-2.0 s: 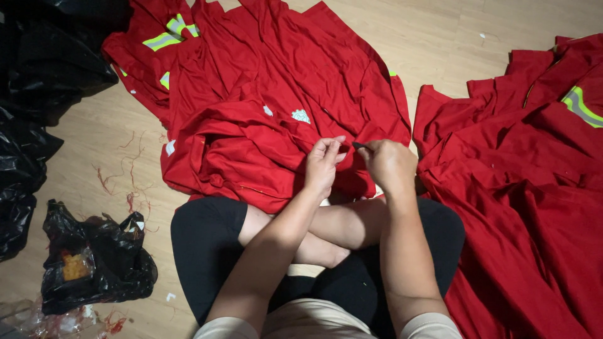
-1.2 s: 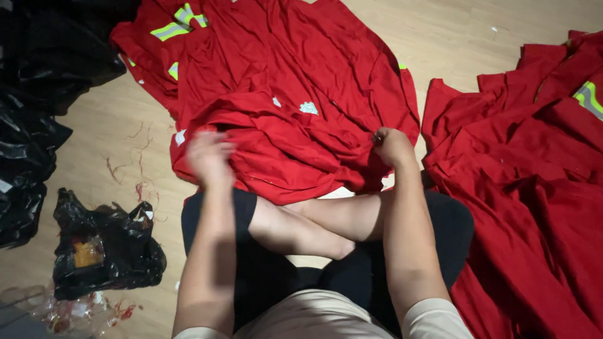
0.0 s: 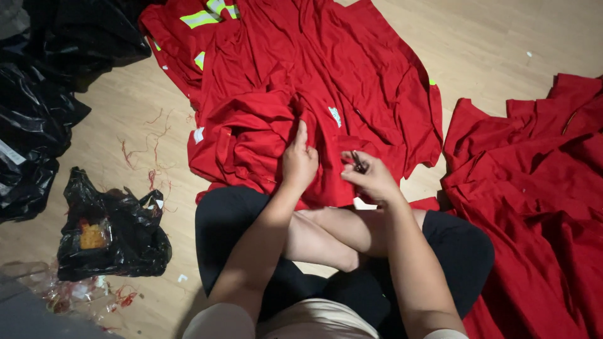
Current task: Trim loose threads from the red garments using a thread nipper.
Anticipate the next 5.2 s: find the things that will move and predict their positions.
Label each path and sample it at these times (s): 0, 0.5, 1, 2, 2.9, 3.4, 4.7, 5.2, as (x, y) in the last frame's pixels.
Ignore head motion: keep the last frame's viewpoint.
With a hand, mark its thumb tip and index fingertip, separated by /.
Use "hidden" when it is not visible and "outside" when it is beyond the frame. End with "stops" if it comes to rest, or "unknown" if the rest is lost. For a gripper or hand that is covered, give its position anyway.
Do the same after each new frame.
red work jacket: (283, 146) (314, 152) (281, 141) (283, 140) (276, 140) (275, 139) (281, 134) (279, 134)
black thread nipper: (358, 162) (389, 147) (376, 149) (351, 152) (352, 160) (328, 166) (374, 144) (330, 173)
left hand: (307, 150)/(302, 122) (310, 146)/(289, 109) (317, 144)/(317, 138) (322, 154)/(321, 139) (311, 144)/(307, 147) (321, 149)/(310, 139) (301, 143)/(305, 138) (300, 142)/(301, 153)
right hand: (342, 174)/(343, 155) (374, 148)/(376, 142) (318, 186)/(314, 175) (333, 153)/(336, 151) (335, 152)/(342, 158) (314, 167)/(319, 166) (350, 148)/(377, 139) (324, 174)/(319, 160)

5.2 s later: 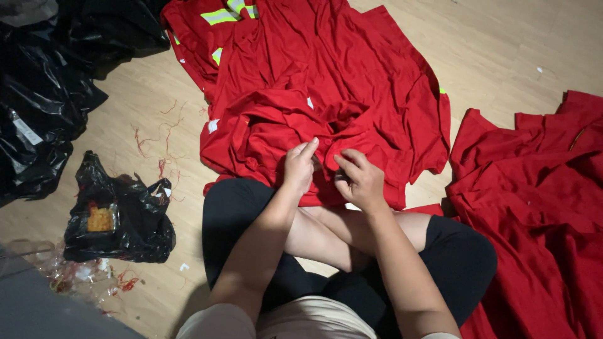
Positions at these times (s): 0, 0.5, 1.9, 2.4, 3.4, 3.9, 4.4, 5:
red work jacket: (297, 132) (312, 141) (332, 152) (336, 150) (331, 147) (327, 138) (325, 144) (326, 145)
black thread nipper: (345, 173) (375, 163) (492, 173) (390, 155) (362, 166) (370, 165) (371, 165) (353, 166)
left hand: (317, 141)/(317, 152) (300, 138)/(303, 143) (303, 132)/(299, 137) (314, 138)/(308, 139) (312, 136)/(285, 122) (360, 183)/(352, 153) (340, 163)/(340, 159) (344, 166)/(347, 164)
right hand: (339, 174)/(335, 159) (360, 162)/(359, 157) (499, 163)/(525, 159) (373, 162)/(382, 145) (355, 166)/(351, 159) (364, 163)/(359, 155) (359, 159)/(358, 157) (355, 167)/(352, 163)

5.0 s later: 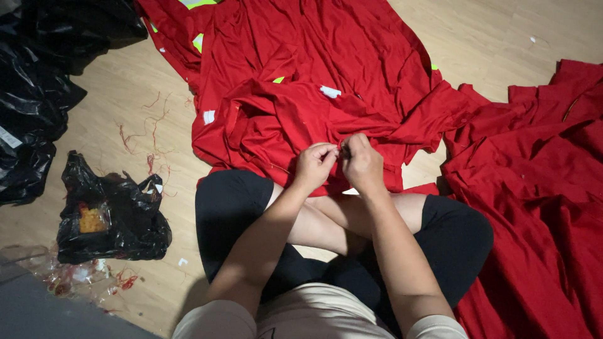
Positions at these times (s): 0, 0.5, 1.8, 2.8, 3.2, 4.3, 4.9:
black thread nipper: (345, 151) (368, 157) (366, 164) (369, 158) (369, 160) (381, 153) (396, 145)
left hand: (335, 151)/(339, 149) (339, 148)/(341, 145) (337, 145)/(341, 144) (344, 153)/(340, 137) (340, 150)/(334, 134) (352, 163)/(350, 146) (346, 158)/(342, 137)
right hand: (347, 151)/(343, 148) (358, 150)/(355, 150) (350, 163)/(352, 157) (363, 147)/(358, 153) (355, 155)/(357, 147) (372, 154)/(368, 141) (389, 147)/(403, 123)

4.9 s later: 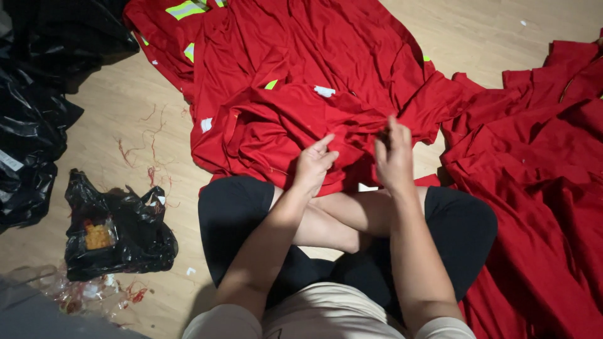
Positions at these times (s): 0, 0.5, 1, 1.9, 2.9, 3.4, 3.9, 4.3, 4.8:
black thread nipper: (385, 139) (343, 148) (342, 148) (341, 150) (358, 158) (358, 163) (377, 155) (391, 146) (350, 149)
left hand: (338, 156)/(333, 136) (337, 154)/(330, 130) (335, 154)/(331, 132) (337, 154)/(315, 123) (338, 161)/(321, 131) (337, 157)/(314, 129) (337, 155)/(313, 129) (337, 152)/(307, 129) (330, 148)/(301, 128)
right hand: (379, 142)/(390, 117) (344, 157)/(348, 142) (347, 154)/(347, 146) (345, 156)/(348, 145) (349, 152)/(347, 150) (350, 156)/(349, 153) (364, 147)/(361, 156) (376, 138)/(374, 144) (343, 157)/(353, 134)

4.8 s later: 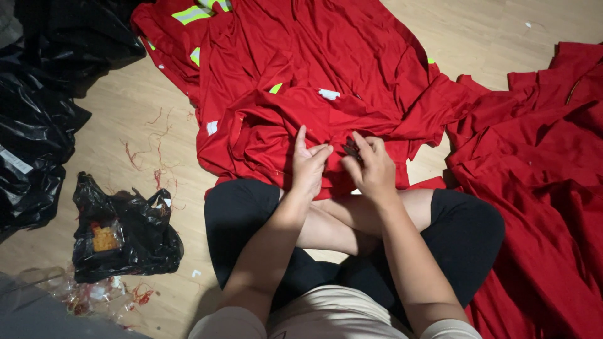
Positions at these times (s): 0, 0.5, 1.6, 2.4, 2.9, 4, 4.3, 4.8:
red work jacket: (320, 130) (319, 128) (314, 129) (299, 134) (297, 148) (280, 168) stops
black thread nipper: (351, 149) (345, 150) (370, 162) (332, 157) (320, 197) (282, 197) (285, 200) (378, 148)
left hand: (332, 148)/(303, 128) (334, 149)/(305, 127) (354, 180)/(352, 141) (337, 197)/(338, 192) (266, 143)/(246, 153) (270, 205)/(264, 185) (266, 210)/(260, 186) (201, 191)/(176, 196)
right hand: (345, 157)/(355, 133) (344, 158)/(350, 143) (355, 167)/(357, 162) (319, 161)/(321, 153) (321, 208)/(315, 205) (271, 204)/(270, 198) (273, 201)/(270, 200) (366, 150)/(370, 139)

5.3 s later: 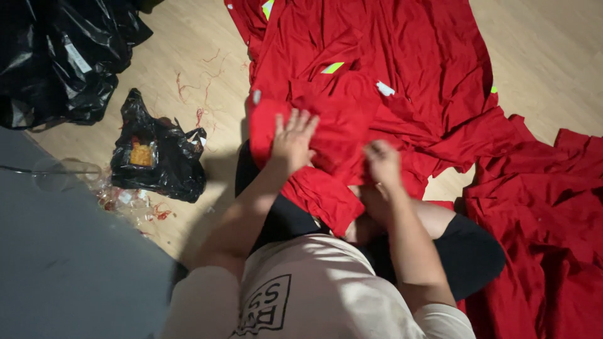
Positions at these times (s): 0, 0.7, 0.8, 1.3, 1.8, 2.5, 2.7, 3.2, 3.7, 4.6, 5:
red work jacket: (344, 137) (355, 140) (355, 139) (355, 143) (342, 144) (345, 149) (350, 144) (352, 144) (347, 136) (346, 139) (340, 137)
black thread nipper: (375, 151) (459, 163) (438, 173) (408, 176) (373, 165) (393, 158) (393, 158) (390, 155) (357, 158) (373, 146) (372, 145)
left hand: (314, 154)/(318, 117) (302, 137)/(295, 130) (312, 148)/(306, 128) (329, 139)/(335, 129) (322, 129)/(326, 128) (364, 156)/(366, 150) (368, 153)/(367, 155) (349, 140)/(347, 142) (347, 139)/(346, 140) (341, 142)/(343, 141) (352, 146)/(348, 141)
right hand: (361, 149)/(364, 145) (447, 152)/(451, 152) (424, 163)/(427, 165) (401, 171)/(402, 168) (360, 167)/(361, 160) (372, 157)/(375, 159) (373, 156)/(377, 158) (376, 162)/(385, 138) (354, 176)/(367, 157) (356, 147)/(357, 147) (358, 150)/(356, 144)

